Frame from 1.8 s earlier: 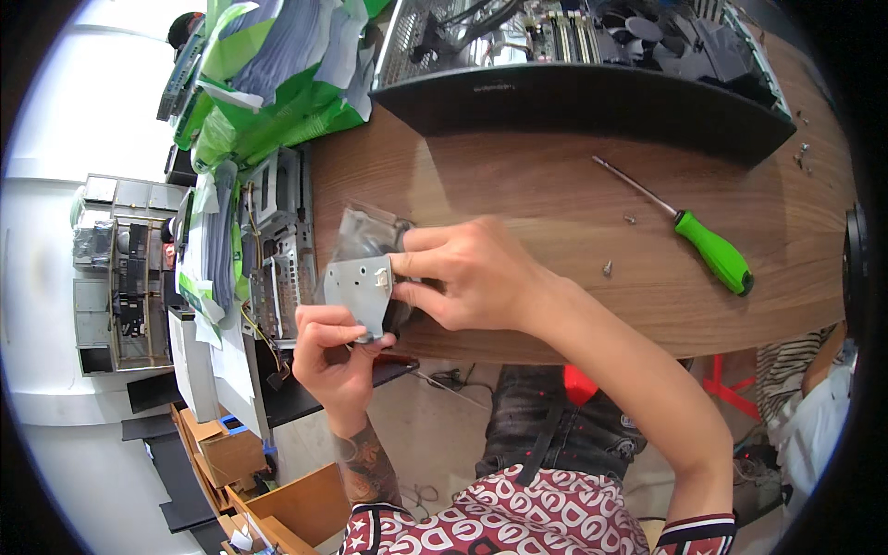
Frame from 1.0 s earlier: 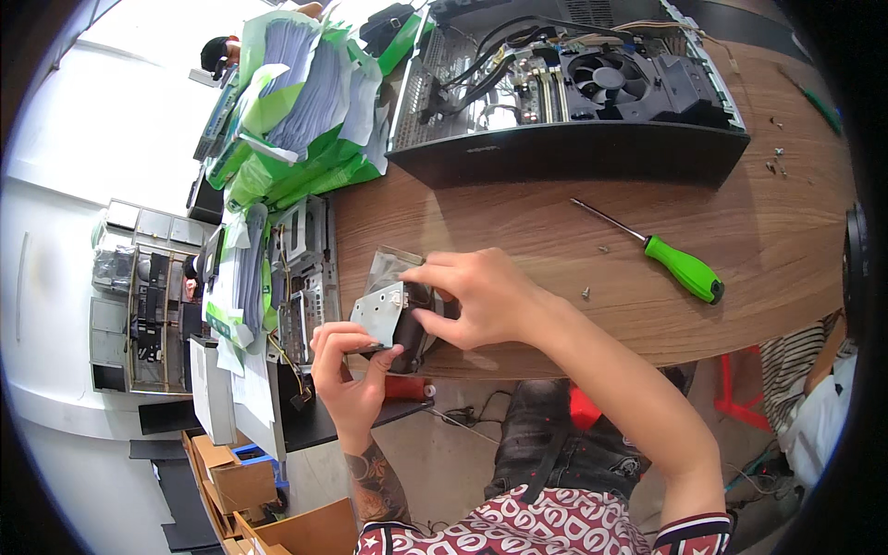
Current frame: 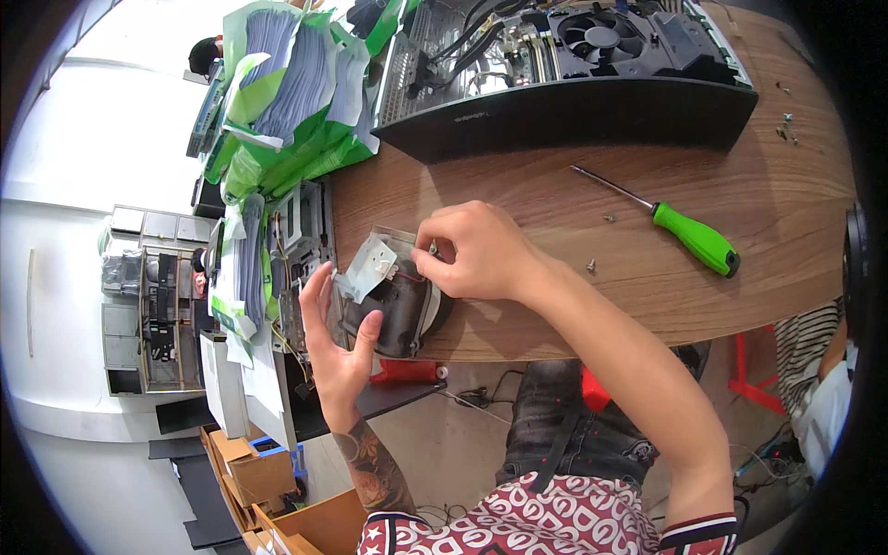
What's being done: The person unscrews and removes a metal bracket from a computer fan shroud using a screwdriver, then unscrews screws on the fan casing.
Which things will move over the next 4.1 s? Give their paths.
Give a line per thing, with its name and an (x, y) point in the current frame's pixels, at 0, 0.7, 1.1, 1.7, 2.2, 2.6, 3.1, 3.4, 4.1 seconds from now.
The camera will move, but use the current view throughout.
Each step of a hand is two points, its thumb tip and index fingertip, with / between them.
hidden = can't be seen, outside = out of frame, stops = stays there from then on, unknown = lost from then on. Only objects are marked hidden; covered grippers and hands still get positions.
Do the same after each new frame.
silver metal bracket plate: (366, 268) (361, 268) (386, 310) (485, 320) (504, 319) (493, 328) (500, 313) (506, 314) (477, 322)
left hand: (380, 308)/(331, 265) (379, 306)/(312, 271) (406, 325)/(394, 349) (494, 361)/(522, 375) (534, 386)/(539, 384) (522, 390)/(525, 389) (537, 368)/(530, 369) (457, 337)/(449, 314) (447, 306)/(448, 297)
right hand: (422, 256)/(430, 253) (428, 255)/(434, 255) (408, 268)/(421, 287) (437, 194)/(449, 234) (537, 293)/(540, 294) (512, 370)/(512, 323) (529, 355)/(506, 313) (513, 348)/(510, 288) (505, 350)/(488, 314)

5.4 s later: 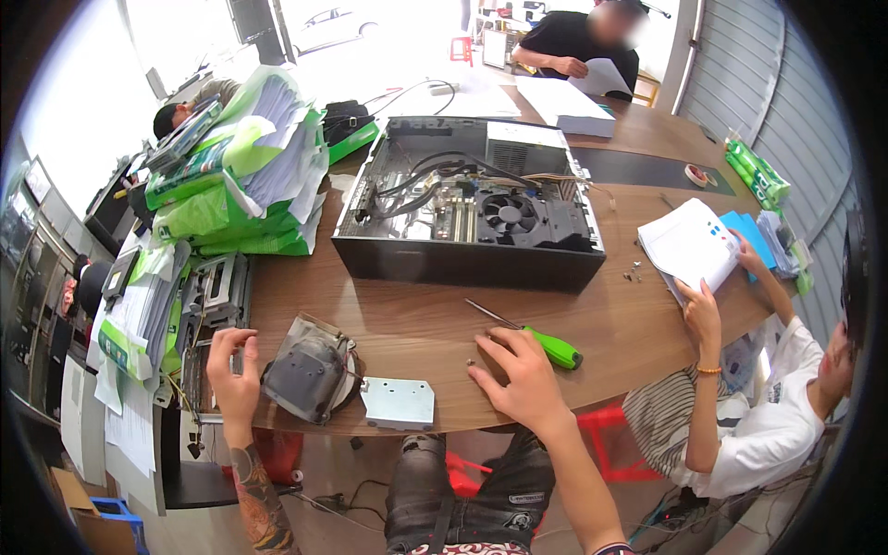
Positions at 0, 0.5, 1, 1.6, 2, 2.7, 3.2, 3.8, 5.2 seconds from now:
silver metal bracket plate: (398, 402) (398, 402) (398, 402) (398, 402) (398, 402) (398, 402) (348, 345) (274, 298) hidden
black blower fan with shroud: (311, 369) (311, 369) (311, 369) (311, 369) (311, 369) (319, 371) (287, 374) (265, 363) (307, 337)
left hand: (246, 340)/(248, 336) (237, 347)/(259, 351) (240, 346)/(263, 354) (242, 349)/(265, 356) (264, 408)/(253, 381) (328, 417)/(283, 359) (281, 403)/(246, 379) (226, 382)/(238, 375) (343, 357)/(289, 307)
right hand: (475, 371)/(482, 337) (480, 362)/(478, 348) (585, 320)/(588, 308) (606, 328)/(607, 322) (603, 330)/(610, 313) (595, 334)/(602, 318) (600, 332)/(603, 323) (601, 328)/(604, 322) (583, 346)/(593, 322)

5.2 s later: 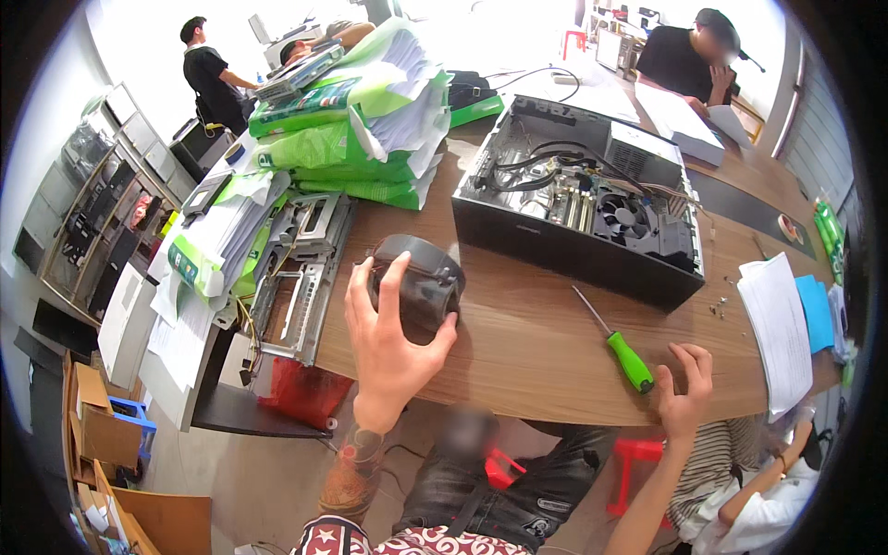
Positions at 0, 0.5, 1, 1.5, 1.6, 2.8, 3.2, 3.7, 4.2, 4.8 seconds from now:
silver metal bracket plate: hidden (475, 260) (476, 260) (483, 269) (484, 269) (482, 272) (484, 273) (504, 278) stops
black blower fan with shroud: (419, 289) (455, 315) (453, 312) (464, 323) (463, 324) (464, 326) (465, 327) (471, 331) stops
green-handled screwdriver: (616, 341) (621, 342) (637, 352) (540, 436) (526, 436) (518, 427) (519, 421) (510, 430) (524, 423) (519, 426)
left hand: (441, 319)/(404, 256) (412, 359)/(447, 292) (482, 362)/(411, 291) (480, 361)/(427, 308) (480, 363)/(427, 308) (477, 368)/(425, 309) (478, 370)/(426, 311) (481, 371)/(431, 313) stops
right hand: (661, 370)/(676, 349) (617, 383)/(647, 347) (639, 385)/(647, 375) (553, 473)/(584, 444) (538, 475)/(566, 446) (524, 459)/(555, 434) (528, 446)/(543, 419) (518, 450)/(528, 427) (534, 445)/(550, 420) (556, 426)/(519, 437)

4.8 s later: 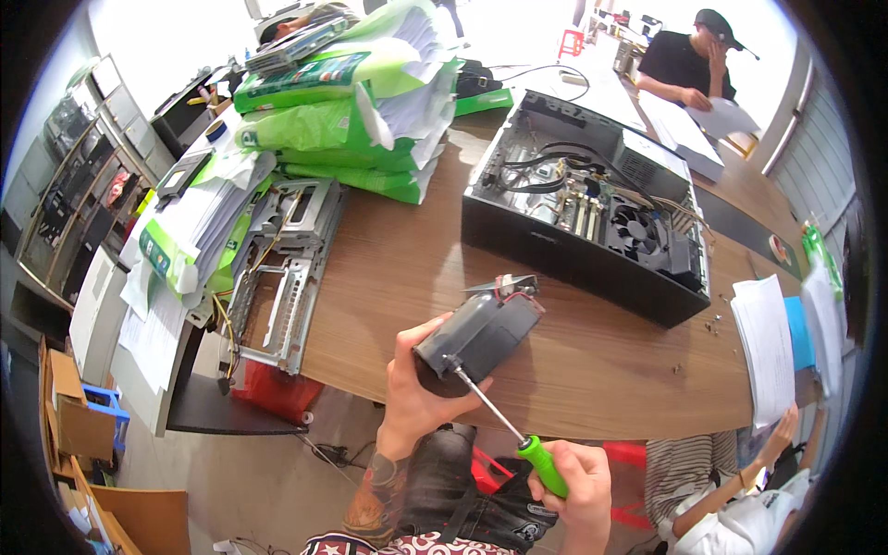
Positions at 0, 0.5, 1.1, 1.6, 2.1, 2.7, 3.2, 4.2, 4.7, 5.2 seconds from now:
green-handled screwdriver: (527, 445) (538, 443) (523, 440) (528, 444) (530, 440) (535, 434) (528, 441) (538, 428) stops
right hand: (563, 444)/(523, 454) (545, 462)/(569, 439) (536, 453)/(542, 455) (537, 460)/(545, 452) (538, 462)/(556, 443) (536, 451)/(562, 443) (533, 458)/(561, 433) (616, 438)/(589, 433) (595, 455)/(599, 427) (572, 465)/(599, 432)

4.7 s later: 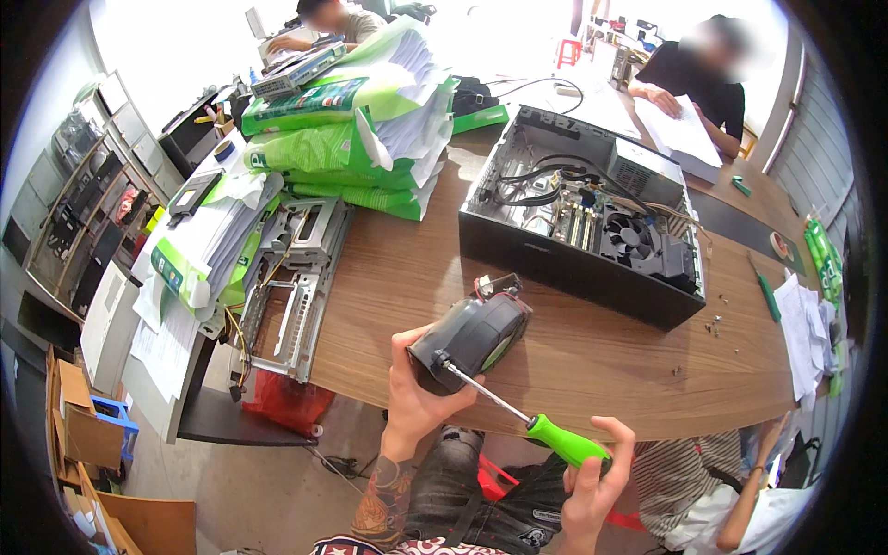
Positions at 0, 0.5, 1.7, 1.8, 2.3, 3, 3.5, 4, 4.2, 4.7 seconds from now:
silver metal bracket plate: (502, 283) (503, 281) (501, 281) (505, 283) (501, 282) (483, 274) (489, 278) (508, 284) stops
green-handled screwdriver: (534, 425) (535, 428) (534, 424) (537, 427) (534, 428) (513, 418) (542, 423) (544, 430) (537, 429) (536, 432)
left hand: (482, 383)/(432, 329) (481, 383)/(431, 329) (481, 381)/(429, 329) (483, 381)/(431, 329) (485, 378)/(422, 324) (424, 359)/(429, 340) (440, 369)/(445, 356) (446, 374)/(457, 362) (442, 370)/(452, 361) (437, 372)/(455, 361)
right hand: (591, 455)/(597, 429) (570, 466)/(597, 434) (577, 457)/(584, 431) (598, 457)/(589, 432) (563, 473)/(590, 441) (531, 467)/(562, 432) (594, 452)/(602, 428) (590, 458)/(585, 437) (573, 449)/(579, 431) (554, 473)/(585, 453)

